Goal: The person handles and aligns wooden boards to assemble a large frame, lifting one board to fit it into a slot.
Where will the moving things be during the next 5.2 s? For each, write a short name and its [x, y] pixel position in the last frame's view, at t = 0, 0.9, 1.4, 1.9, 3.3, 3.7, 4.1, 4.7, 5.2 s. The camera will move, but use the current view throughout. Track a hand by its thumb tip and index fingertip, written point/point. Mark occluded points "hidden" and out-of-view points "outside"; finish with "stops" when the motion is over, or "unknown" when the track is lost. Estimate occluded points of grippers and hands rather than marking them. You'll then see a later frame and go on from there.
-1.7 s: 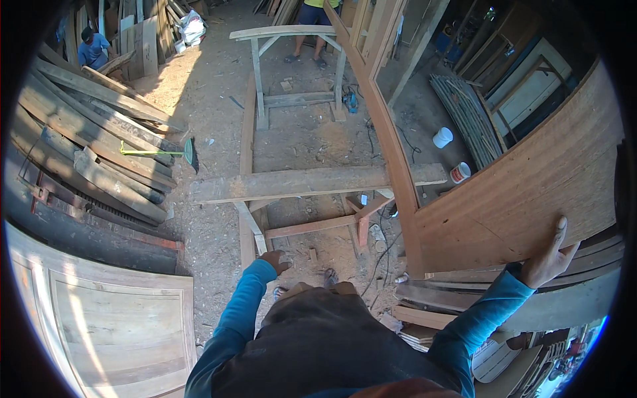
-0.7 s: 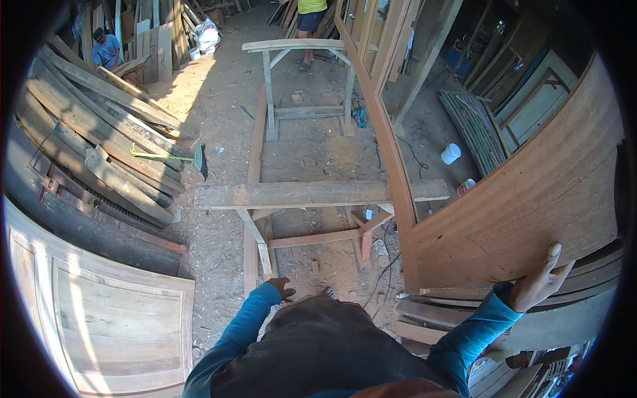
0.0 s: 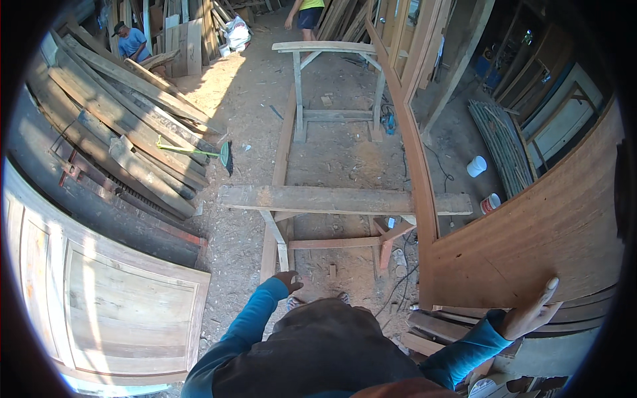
large wooden frame with plywood panel: [503, 251] [493, 258] [483, 253] [495, 253] [491, 248] [496, 255] [494, 251] [500, 249] [491, 247]
left hand: [302, 285]/[295, 272] [270, 190]/[259, 181] [266, 179]/[257, 184] stops
right hand: [557, 280]/[564, 275] [546, 275]/[551, 278] [542, 286]/[545, 290] [542, 290]/[545, 289] [540, 273]/[542, 276] [532, 294]/[534, 300] [542, 284]/[540, 284] [539, 295]/[536, 302] [541, 281]/[539, 283]

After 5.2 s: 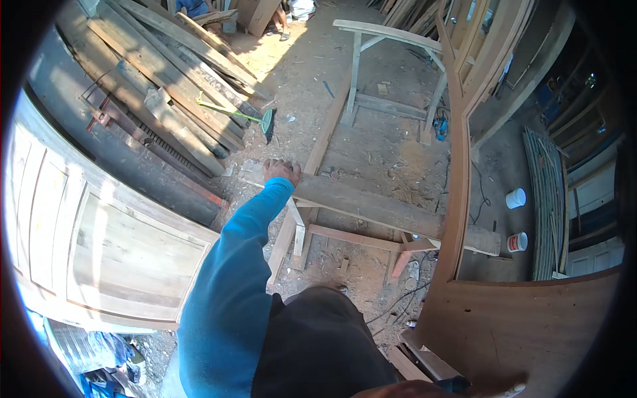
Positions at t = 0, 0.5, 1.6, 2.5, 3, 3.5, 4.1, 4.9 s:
large wooden frame with plywood panel: [503, 318] [509, 320] [515, 325] [515, 324] [513, 324] [516, 323] stops
right hand: [527, 379]/[526, 375] [525, 387]/[520, 384] [519, 391]/[518, 391] [518, 391]/[517, 392] [521, 389]/[515, 395] [516, 388]/[517, 389] stops

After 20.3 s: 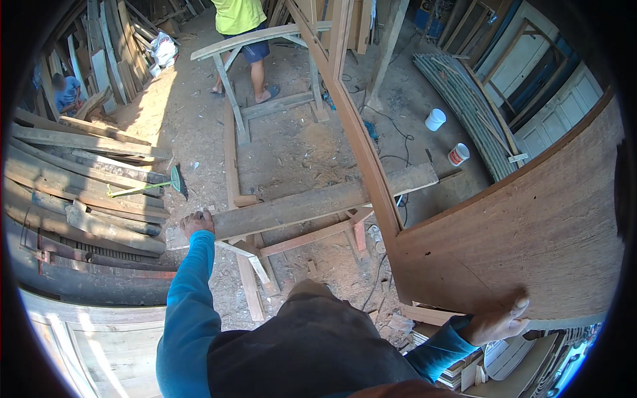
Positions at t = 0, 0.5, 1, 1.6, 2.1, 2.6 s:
large wooden frame with plywood panel: [481, 242] [482, 240] [481, 242] [479, 244] [481, 245] [480, 256]
left hand: [205, 211]/[201, 216] [205, 210]/[201, 216] [205, 211]/[201, 217] [205, 211]/[200, 217] [233, 173]/[227, 176] [324, 94]/[319, 90]
right hand: [524, 299]/[530, 291] [525, 298]/[529, 292] [527, 296]/[530, 296] [526, 304]/[527, 297] [527, 301]/[524, 306] [526, 307]/[528, 314]

